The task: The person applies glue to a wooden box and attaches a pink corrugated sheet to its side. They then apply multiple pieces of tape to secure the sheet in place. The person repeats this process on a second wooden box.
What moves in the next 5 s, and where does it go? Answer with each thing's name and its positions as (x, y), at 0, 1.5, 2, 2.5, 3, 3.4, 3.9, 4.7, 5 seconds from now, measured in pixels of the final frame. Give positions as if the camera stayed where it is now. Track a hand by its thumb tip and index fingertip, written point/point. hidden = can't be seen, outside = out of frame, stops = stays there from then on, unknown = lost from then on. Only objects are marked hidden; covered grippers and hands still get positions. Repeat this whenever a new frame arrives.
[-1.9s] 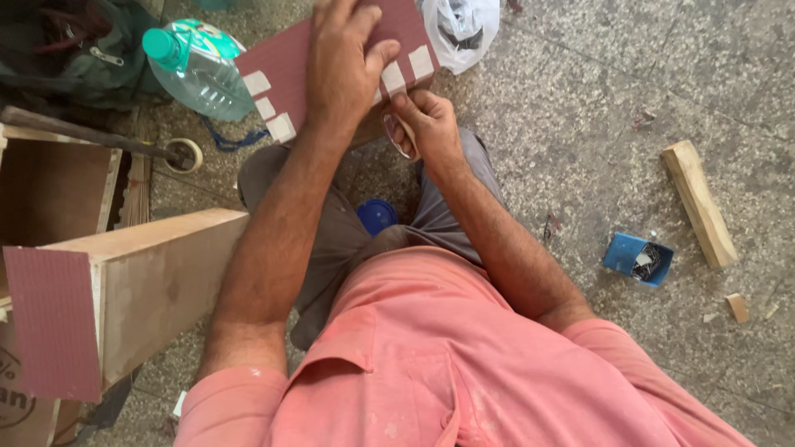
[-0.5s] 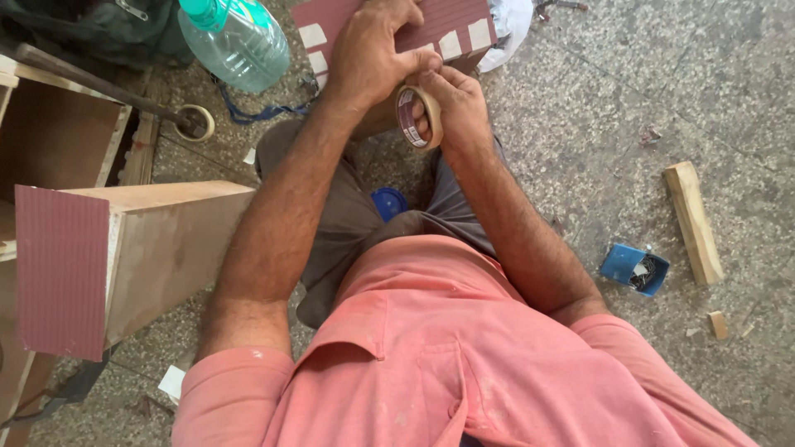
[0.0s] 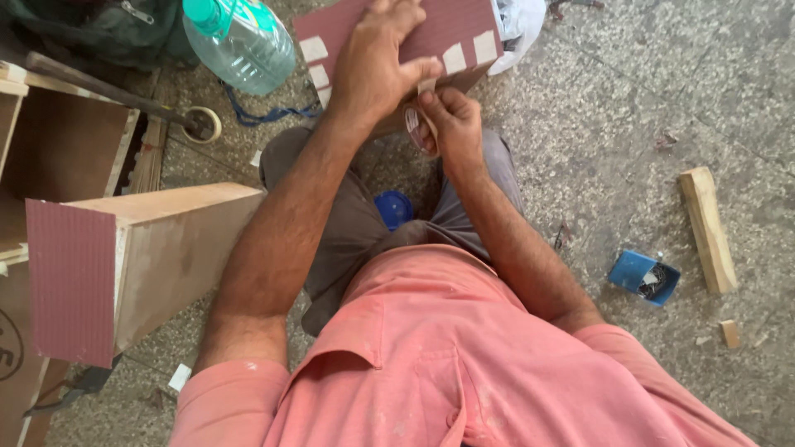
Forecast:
wooden box with taped pink sheet: (400, 52) (398, 45) (407, 54) (411, 46) (407, 61) (418, 58) (412, 62) (433, 66) (427, 71)
masking tape roll: (421, 129) (385, 129) (394, 142) (383, 189) (406, 177) (379, 154) (359, 148) (375, 159) (374, 161)
left hand: (439, 73)/(420, 7) (400, 70)/(388, 13) (406, 101)/(389, 27) (409, 95)/(398, 29) (343, 54)/(322, 14) (345, 37)/(336, 32) (362, 89)/(350, 91) (376, 94)/(360, 51) (375, 133)/(351, 66)
right hand: (426, 91)/(418, 108) (389, 93)/(380, 102) (395, 104)/(394, 124) (386, 150)/(381, 160) (404, 147)/(400, 153) (384, 119)/(377, 126) (352, 118)/(345, 116) (371, 127)/(365, 147) (369, 134)/(363, 153)

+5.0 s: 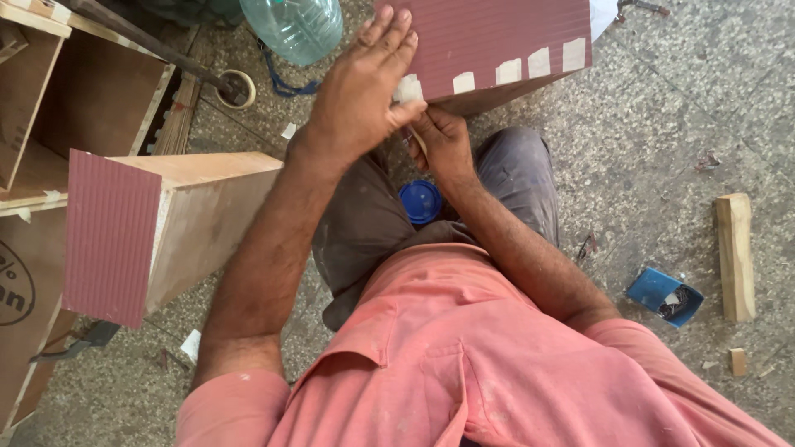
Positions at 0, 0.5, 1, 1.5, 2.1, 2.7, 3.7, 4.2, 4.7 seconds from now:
wooden box with taped pink sheet: (487, 50) (475, 35) (415, 22) (395, 2) (437, 31) outside (524, 18) stops
masking tape roll: (417, 140) (452, 178) outside (490, 19) (551, 52) hidden (614, 133) (614, 133) hidden
left hand: (423, 111)/(409, 35) (417, 106)/(407, 30) (385, 74)/(338, 16) outside (506, 80)/(496, 25) (363, 106)/(365, 88) (432, 348)/(423, 340) (471, 333)/(474, 326) outside
right hand: (415, 111)/(405, 130) (452, 146)/(443, 152) outside outside (584, 35)/(590, 12) (537, 150)/(556, 130) (499, 118)/(509, 101) (420, 374)/(398, 376) outside/(335, 422)

